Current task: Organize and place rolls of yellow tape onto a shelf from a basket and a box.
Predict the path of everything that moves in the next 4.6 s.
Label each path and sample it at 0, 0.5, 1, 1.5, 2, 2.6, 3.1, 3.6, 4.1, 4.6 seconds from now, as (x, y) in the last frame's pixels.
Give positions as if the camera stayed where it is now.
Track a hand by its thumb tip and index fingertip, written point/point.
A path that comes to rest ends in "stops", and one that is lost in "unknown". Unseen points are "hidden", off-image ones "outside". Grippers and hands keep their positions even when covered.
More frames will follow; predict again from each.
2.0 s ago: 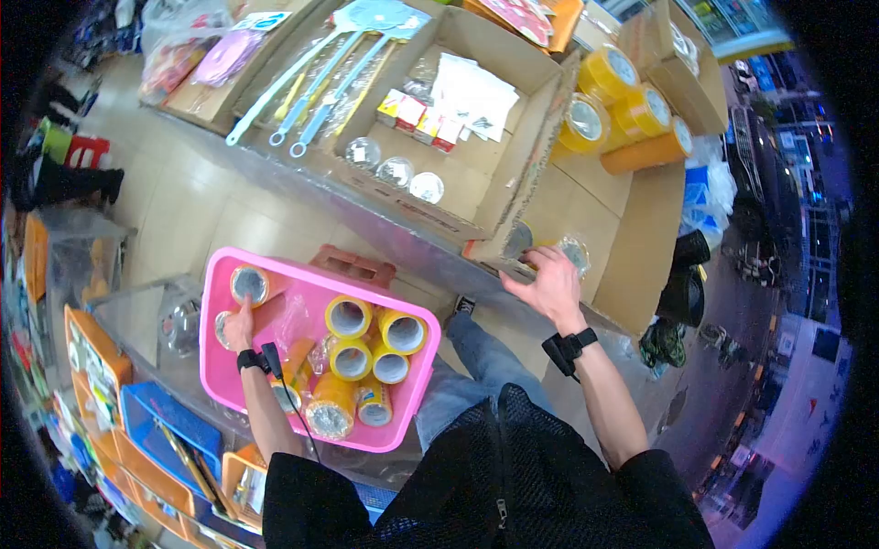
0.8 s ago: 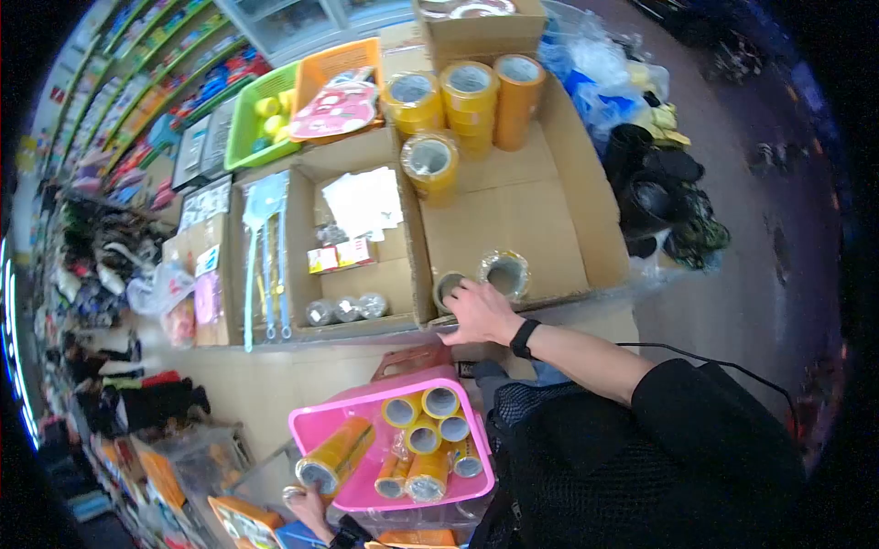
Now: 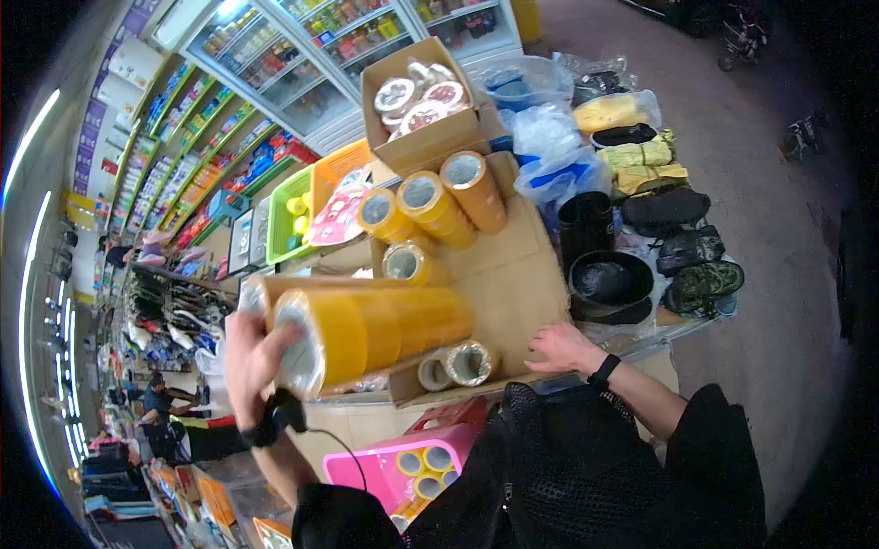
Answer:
tall yellow tape stack: (371, 334) (482, 218) (483, 223) (484, 227) (484, 227) (500, 222) (510, 222) stops
tall brown tape stack: (330, 291) (449, 247) (446, 252) (447, 246) (450, 249) (440, 243) (450, 248) (469, 239) stops
left hand: (295, 328)/(285, 322) (450, 206)/(429, 212) (471, 237)/(444, 248) (446, 256)/(438, 244) (485, 240)/(452, 200) (511, 215)/(472, 180) (459, 235)/(405, 211) (477, 237)/(427, 201) (411, 428)/(395, 420) (429, 508)/(409, 518)

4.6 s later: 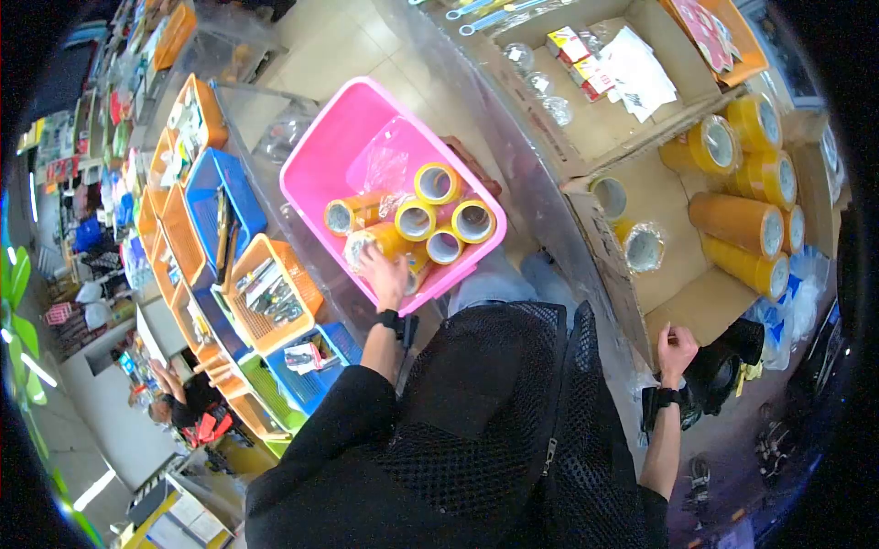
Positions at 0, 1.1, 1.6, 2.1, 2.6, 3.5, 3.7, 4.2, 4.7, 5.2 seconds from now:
thick yellow tape roll: (437, 183) (437, 183) (437, 183) (439, 182) (468, 169) (619, 204) stops
left hand: (402, 253)/(370, 238) (354, 217)/(321, 196) (358, 208)/(329, 185) (455, 200)/(433, 152) (494, 192)/(454, 138) (631, 235)/(646, 191) (679, 190)/(680, 152) (468, 226)/(451, 192) (478, 219)/(443, 187) (467, 216)/(450, 196)

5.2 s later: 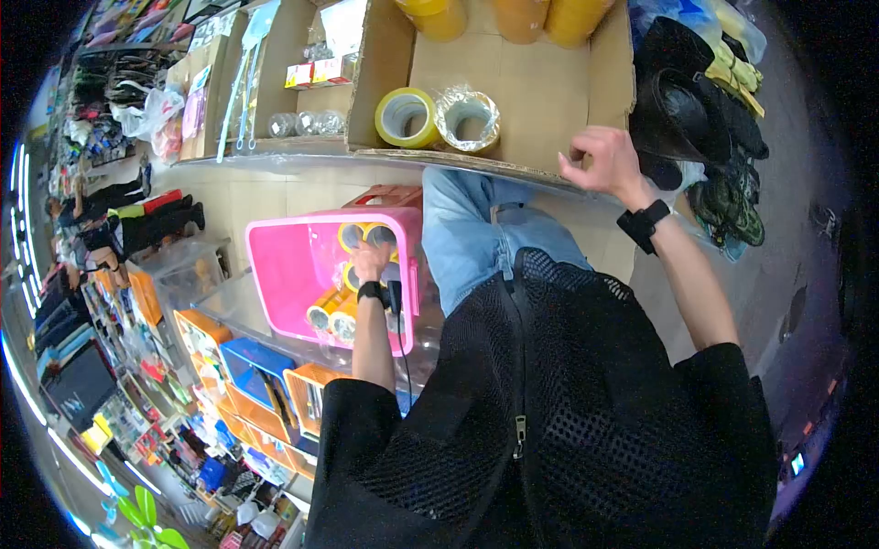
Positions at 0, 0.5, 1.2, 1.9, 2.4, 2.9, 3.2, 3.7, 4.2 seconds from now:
yellow tape roll with label: (382, 239) (382, 239) (382, 239) (380, 238) (380, 239) (355, 149) (544, 117) (526, 145) (526, 145)
left hand: (381, 241)/(360, 240) (452, 204)/(445, 205) (444, 242)/(442, 246) (393, 244)/(346, 213) (401, 248)/(354, 213) (368, 181)/(325, 121) (524, 134)/(555, 91) (432, 53)/(419, 28) (391, 261)/(385, 248)

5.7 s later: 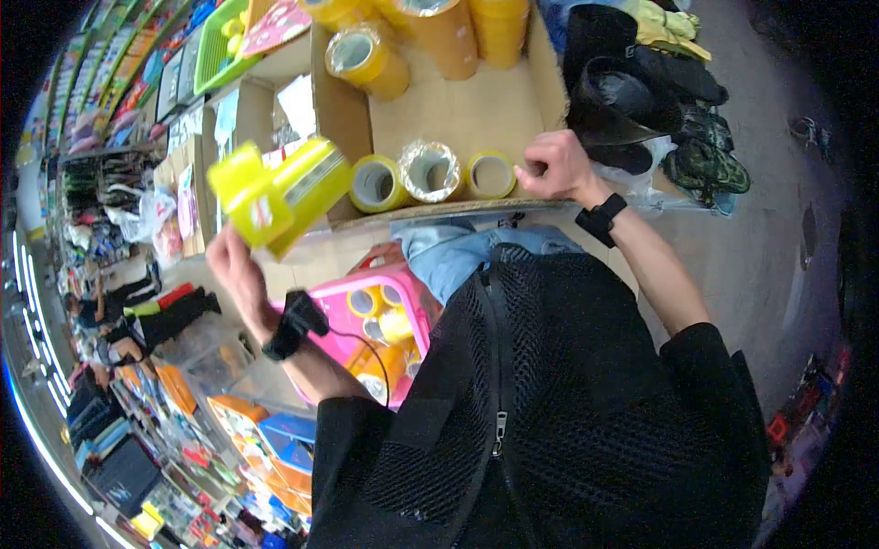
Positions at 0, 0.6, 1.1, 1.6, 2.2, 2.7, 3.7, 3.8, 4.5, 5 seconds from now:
thin yellow tape roll: (239, 173) (506, 118) (507, 123) (511, 119) (495, 172) (492, 181) (489, 175) stops
short yellow tape stack: (295, 192) (459, 121) (450, 117) (447, 118) (447, 118) (447, 118) (518, 133) (525, 128) (377, 137) (366, 140)
left hand: (228, 220)/(249, 223) (497, 122)/(488, 111) (476, 145)/(495, 122) (493, 116)/(502, 91) (483, 176)/(505, 143) (499, 165)/(499, 159) (526, 146)/(539, 112) (521, 146)/(536, 102) (376, 137)/(375, 98) (325, 310)/(314, 316)
right hand: (518, 167)/(544, 166) (526, 166)/(540, 165) (525, 168)/(541, 165) (524, 166)/(543, 165) (529, 161)/(544, 160) (529, 163)/(546, 163) (534, 159)/(552, 159) (534, 159)/(553, 159) (522, 160)/(545, 160) (525, 160)/(551, 157)

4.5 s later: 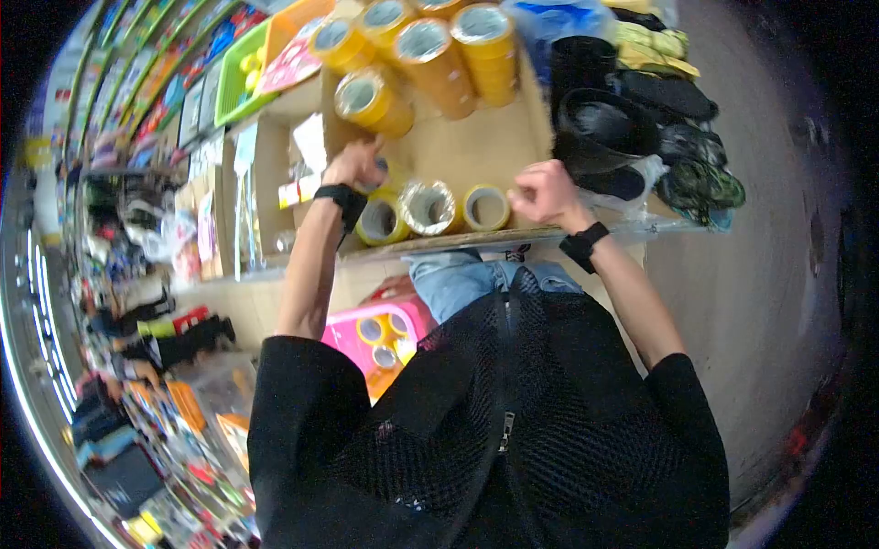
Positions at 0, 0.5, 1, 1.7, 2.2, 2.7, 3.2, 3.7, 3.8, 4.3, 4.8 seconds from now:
plastic-wrapped yellow tape roll: hidden (401, 346) (404, 353) (393, 132) (443, 159) (427, 167) stops
left hand: (382, 174)/(381, 137) (335, 335)/(325, 340) (400, 354)/(389, 359) (393, 171)/(377, 148) (441, 174)/(441, 158) (400, 137)/(397, 127) (387, 335)/(385, 332) (386, 316)/(381, 315) (387, 313)/(383, 310) (369, 335)/(370, 336) (370, 350)/(370, 345)
right hand: (509, 193)/(532, 192) (513, 192)/(536, 188) (504, 204)/(529, 195) (527, 182)/(541, 186) (524, 187)/(536, 188) (520, 184)/(534, 185) (517, 181)/(538, 182) (516, 192)/(537, 185) stops

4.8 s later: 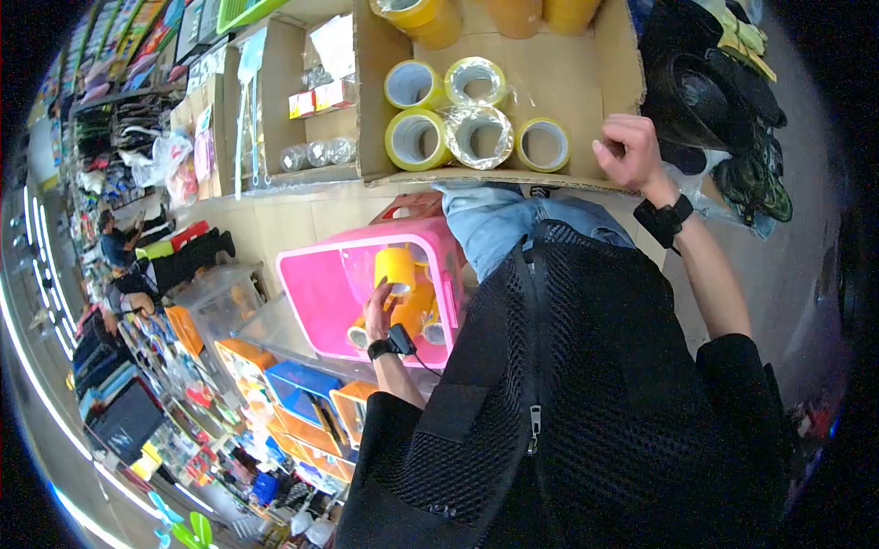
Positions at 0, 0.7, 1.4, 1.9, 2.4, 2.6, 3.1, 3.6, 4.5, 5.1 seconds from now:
wide bright yellow tape roll: (394, 269) (399, 266) (397, 119) (486, 67) (483, 74) (484, 74) (461, 65) stops
left hand: (383, 283)/(384, 275) (378, 257)/(390, 255) (382, 127)/(369, 136) (484, 92)/(475, 81) (491, 91)/(486, 28) (490, 89)/(476, 30) (509, 73)/(503, 62) (565, 62)/(555, 33) (435, 307)/(437, 309) (408, 246)/(402, 243)

